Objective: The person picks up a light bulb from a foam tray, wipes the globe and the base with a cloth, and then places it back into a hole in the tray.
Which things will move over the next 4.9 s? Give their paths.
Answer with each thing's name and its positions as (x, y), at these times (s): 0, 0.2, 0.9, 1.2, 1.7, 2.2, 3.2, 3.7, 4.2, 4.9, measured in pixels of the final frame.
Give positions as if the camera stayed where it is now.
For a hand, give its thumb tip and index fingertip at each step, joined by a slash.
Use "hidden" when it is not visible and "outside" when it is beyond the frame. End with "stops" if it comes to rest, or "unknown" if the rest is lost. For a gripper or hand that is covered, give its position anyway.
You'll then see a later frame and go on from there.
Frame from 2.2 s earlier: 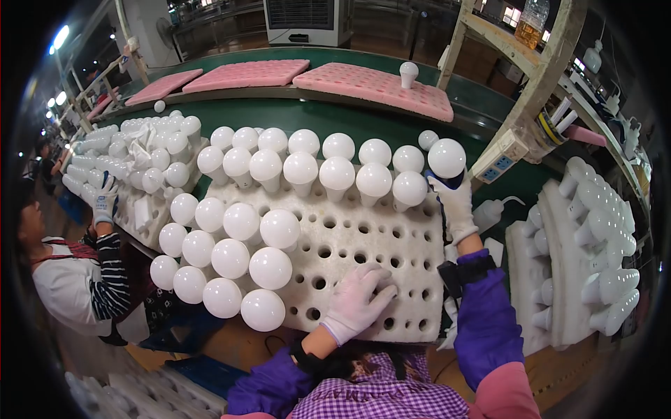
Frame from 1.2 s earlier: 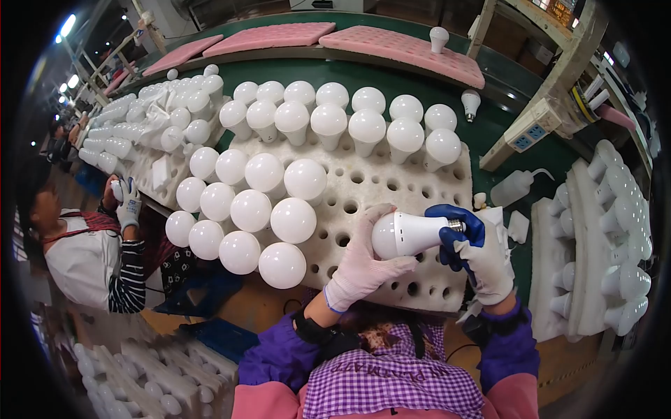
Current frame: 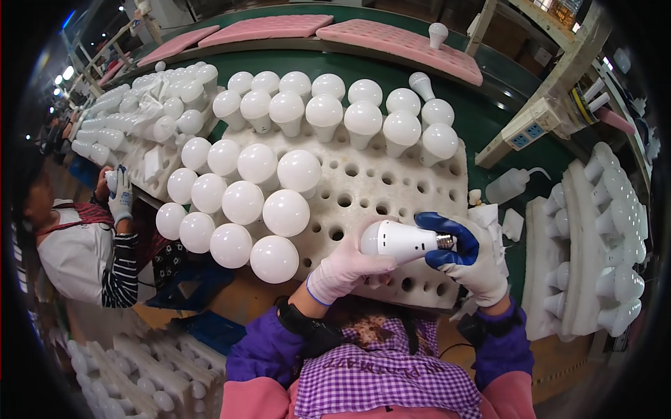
white light bulb: (404, 242) (406, 241) (474, 105) (459, 117) hidden hidden hidden hidden hidden hidden
white light bulb: (438, 144) (438, 144) (438, 144) (443, 142) (450, 170) (430, 223) (426, 235) (423, 233) (421, 237) (417, 236)
left hand: (392, 267)/(394, 228) (402, 271)/(395, 219) (431, 219)/(415, 189) (456, 173)/(444, 134) (467, 190)/(431, 140) (440, 246)/(415, 199) (423, 267)/(408, 209) (427, 251)/(408, 205) (382, 207)/(404, 208) (391, 213)/(400, 203)
right hand: (423, 266)/(427, 224) (426, 259)/(429, 217) (491, 118)/(496, 102) (475, 108)/(483, 98) (480, 183)/(462, 181) (464, 218)/(456, 207) (445, 250)/(451, 212) (437, 247)/(451, 223) (433, 255)/(452, 233) (423, 258)/(444, 237)

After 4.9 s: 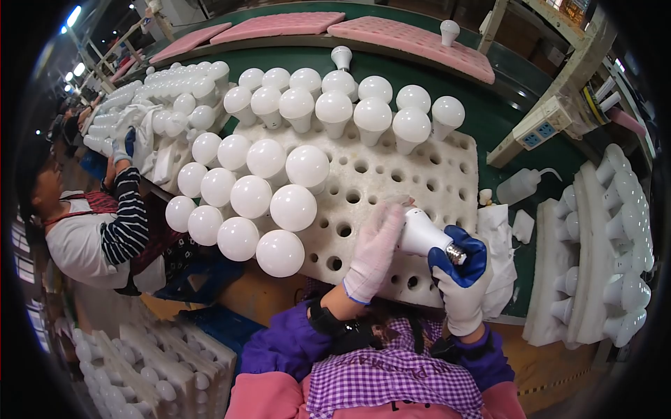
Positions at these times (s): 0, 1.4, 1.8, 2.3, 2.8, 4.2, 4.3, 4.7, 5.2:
left hand: (398, 210)/(408, 201) (422, 247)/(404, 196) (422, 248)/(401, 193) (419, 237)/(397, 195) (421, 245)/(399, 191) (400, 239)/(405, 203) (397, 242)/(407, 203) (396, 260)/(402, 201) (415, 273)/(405, 219)
right hand: (429, 257)/(451, 236) (443, 258)/(459, 233) (443, 257)/(460, 233) (439, 256)/(455, 232) (441, 259)/(457, 238) (431, 278)/(444, 258) (434, 277)/(446, 257) (439, 282)/(449, 254) (494, 254)/(510, 226)

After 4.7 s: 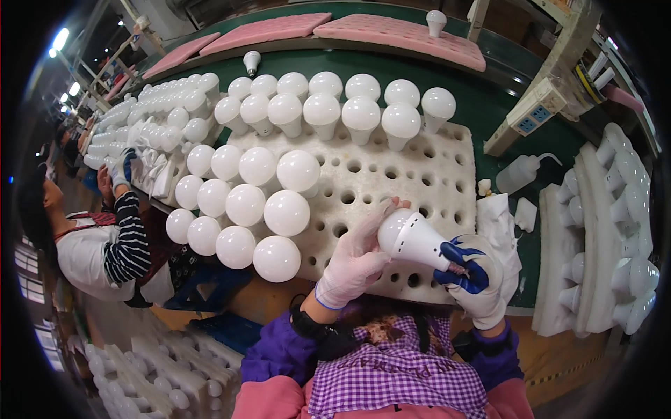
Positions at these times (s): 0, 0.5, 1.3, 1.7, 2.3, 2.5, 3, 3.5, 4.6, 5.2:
white light bulb: (413, 240) (418, 244) (409, 243) (406, 245) (409, 236) (418, 232) (413, 234) (423, 230) (428, 241) (418, 244)
white wiping cloth: (501, 241) (501, 252) (441, 251) (428, 240) (438, 235) (452, 245) (441, 259) (452, 264) (507, 228) (507, 228)
left hand: (390, 260)/(394, 199) (413, 271)/(400, 217) (418, 271)/(403, 217) (418, 270)/(402, 216) (412, 264)/(405, 211) (415, 260)/(409, 207) (417, 261)/(408, 210) (416, 257)/(403, 209) (411, 260)/(410, 216) (401, 271)/(412, 222)
right hand: (437, 279)/(445, 251) (494, 247)/(509, 217) (420, 227)/(416, 213) (419, 237)/(421, 220) (427, 244)/(433, 212) (425, 270)/(432, 250) (428, 251)/(440, 231) (463, 231)/(475, 215) (460, 255)/(460, 219) (454, 244)/(451, 217)

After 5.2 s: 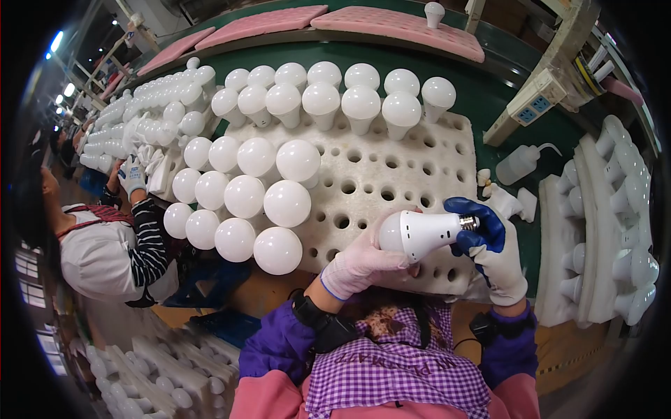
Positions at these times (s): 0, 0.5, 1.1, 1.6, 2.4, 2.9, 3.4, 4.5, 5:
white light bulb: (421, 233) (429, 226) (436, 222) (428, 221) (423, 219) (434, 224) (432, 221) hidden (450, 233)
white wiping cloth: (500, 209) (500, 209) (500, 209) (500, 209) (500, 209) (500, 209) (500, 209) (427, 224) (479, 258)
small off-white sponge wad: (483, 177) (483, 177) (489, 173) (430, 203) (427, 221) (437, 198) hidden (487, 177) (487, 177)
left hand: (405, 260)/(415, 211) (419, 259)/(400, 206) (418, 254)/(402, 202) (416, 252)/(399, 200) (420, 251)/(401, 202) (417, 257)/(407, 205) (406, 251)/(395, 196) (414, 264)/(419, 230) (431, 258)/(416, 211)
right hand: (458, 232)/(454, 205) (501, 192)/(498, 174) (489, 188)/(498, 177) (438, 223)/(441, 197) (441, 236)/(437, 211) (456, 212)/(456, 186) (482, 174)/(490, 159) (442, 217)/(439, 201) (499, 262)/(502, 241)

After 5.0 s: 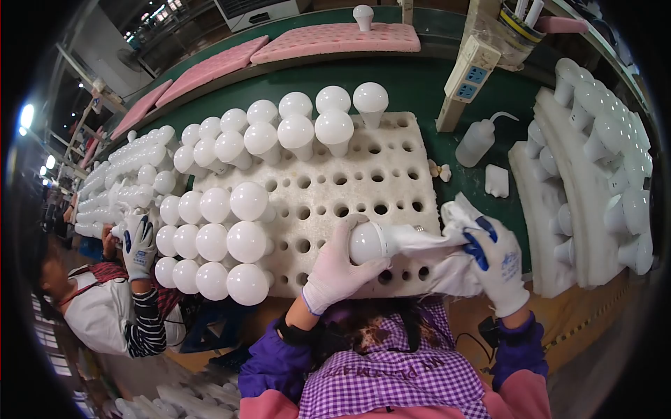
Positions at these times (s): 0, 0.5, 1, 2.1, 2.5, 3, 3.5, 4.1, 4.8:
white light bulb: (374, 243) (406, 174) (243, 87) stops
white light bulb: (334, 130) (334, 130) (340, 125) (367, 226) (366, 222) (368, 220) (370, 214) (384, 83) (384, 83)
white light bulb: (370, 102) (370, 102) (370, 102) (370, 102) (370, 102) (370, 102) (370, 102) (373, 101) (345, 220)
white wiping cloth: (446, 251) (466, 216) stops
left hand: (388, 264)/(366, 222) (391, 213)/(364, 172) (349, 141)/(334, 105) (336, 222)/(358, 215) (358, 247)/(352, 202) (370, 247)/(344, 198) (372, 245)/(346, 193) (369, 230)/(361, 204) (358, 246)/(316, 195)
right hand: (470, 250)/(467, 229) (444, 169)/(438, 153) (414, 108)/(420, 93) (382, 242)/(380, 196) (388, 233)/(385, 190) (395, 219)/(389, 193) (388, 210)/(383, 182) (368, 130)/(384, 103) (372, 239)/(355, 196)

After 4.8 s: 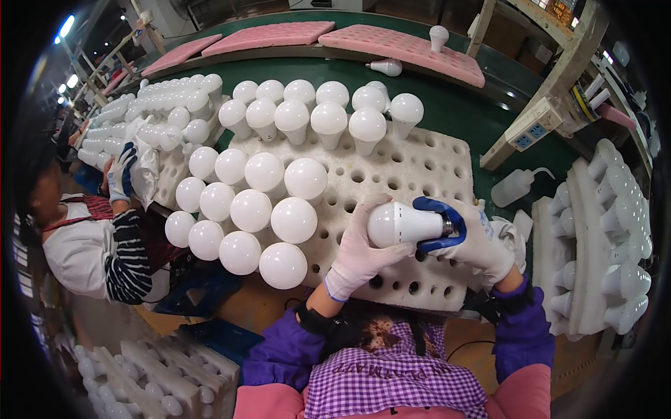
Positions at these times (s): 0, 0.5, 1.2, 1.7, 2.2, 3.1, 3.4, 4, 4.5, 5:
white light bulb: (407, 225) (411, 230) (421, 239) (421, 242) (414, 236) (422, 239) (418, 237) (456, 101) (419, 106) (419, 106)
white light bulb: (405, 112) (405, 112) (405, 112) (405, 112) (405, 112) (405, 112) (405, 112) (405, 112) (403, 115) (405, 218)
left hand: (411, 252)/(380, 192) (412, 256)/(386, 207) (380, 225)/(401, 225) (387, 220)/(417, 230) (420, 256)/(393, 209) (425, 268)/(402, 208) (422, 253)/(401, 206) (408, 224)/(398, 205) (407, 223)/(381, 186) (408, 243)/(381, 192)
right hand: (426, 248)/(421, 205) (431, 250)/(427, 210) (438, 237)/(433, 208) (438, 205)/(437, 210) (444, 212)/(440, 214) (455, 239)/(451, 213) (451, 238)/(446, 219) (440, 143)/(449, 121) (397, 142)/(409, 116) (431, 227)/(423, 197)

